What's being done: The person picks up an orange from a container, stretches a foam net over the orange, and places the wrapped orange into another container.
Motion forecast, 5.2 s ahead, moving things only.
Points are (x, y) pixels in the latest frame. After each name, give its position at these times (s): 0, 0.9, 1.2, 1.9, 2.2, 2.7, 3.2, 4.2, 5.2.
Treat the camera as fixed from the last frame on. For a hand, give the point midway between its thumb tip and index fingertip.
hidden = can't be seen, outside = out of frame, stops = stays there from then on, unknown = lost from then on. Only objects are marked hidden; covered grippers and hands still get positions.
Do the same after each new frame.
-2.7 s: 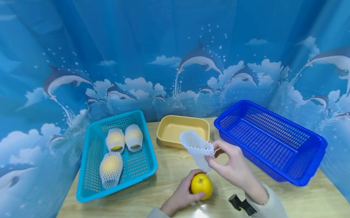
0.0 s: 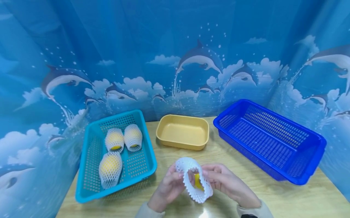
orange: (201, 185) (201, 185) (201, 185) (201, 185) (201, 185) (201, 185) (201, 185) (197, 182) (195, 181)
white foam net: (194, 179) (204, 178) (204, 181) (202, 183) (202, 184) (203, 185) (202, 184) (197, 182) (195, 181)
left hand: (186, 171) (186, 168) (187, 172) (188, 177) (189, 178) (189, 173) (203, 186) (200, 184) (196, 183)
right hand: (200, 174) (211, 162) (209, 166) (206, 168) (205, 173) (206, 172) (205, 173) (199, 171) (199, 171)

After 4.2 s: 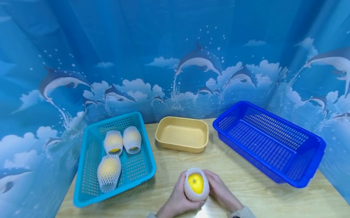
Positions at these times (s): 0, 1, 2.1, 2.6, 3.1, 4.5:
left hand: (200, 187) (196, 186) (195, 185) (194, 183) (194, 183) (196, 184)

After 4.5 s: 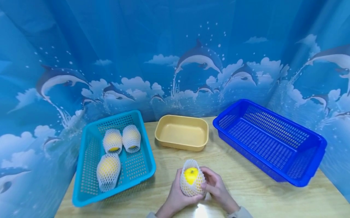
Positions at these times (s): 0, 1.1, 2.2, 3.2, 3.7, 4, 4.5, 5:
left hand: (196, 183) (192, 180) (190, 176) (188, 176) (188, 175) (190, 176) (187, 174) (186, 174)
right hand: (198, 177) (199, 175) (201, 173) (201, 173) (203, 172) stops

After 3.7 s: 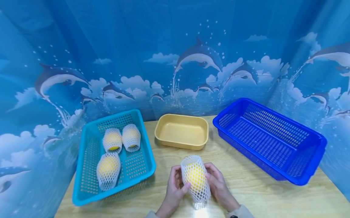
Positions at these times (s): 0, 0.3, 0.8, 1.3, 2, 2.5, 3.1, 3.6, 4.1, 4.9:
orange: (194, 176) (196, 176) (194, 176) (195, 176) (192, 174) (188, 174) (169, 175) (133, 164) (125, 156) hidden
white foam net: (195, 180) (196, 179) (195, 178) (195, 178) (193, 176) (189, 176) (169, 178) (133, 166) (126, 160) hidden
left hand: (188, 174) (190, 175) (187, 173) (186, 173) (185, 169) (187, 169) (167, 169) (132, 157) (123, 151) unknown
right hand: (203, 171) (203, 170) (203, 170) (204, 170) (202, 169) (201, 167) (194, 160) (172, 155) (152, 153) unknown

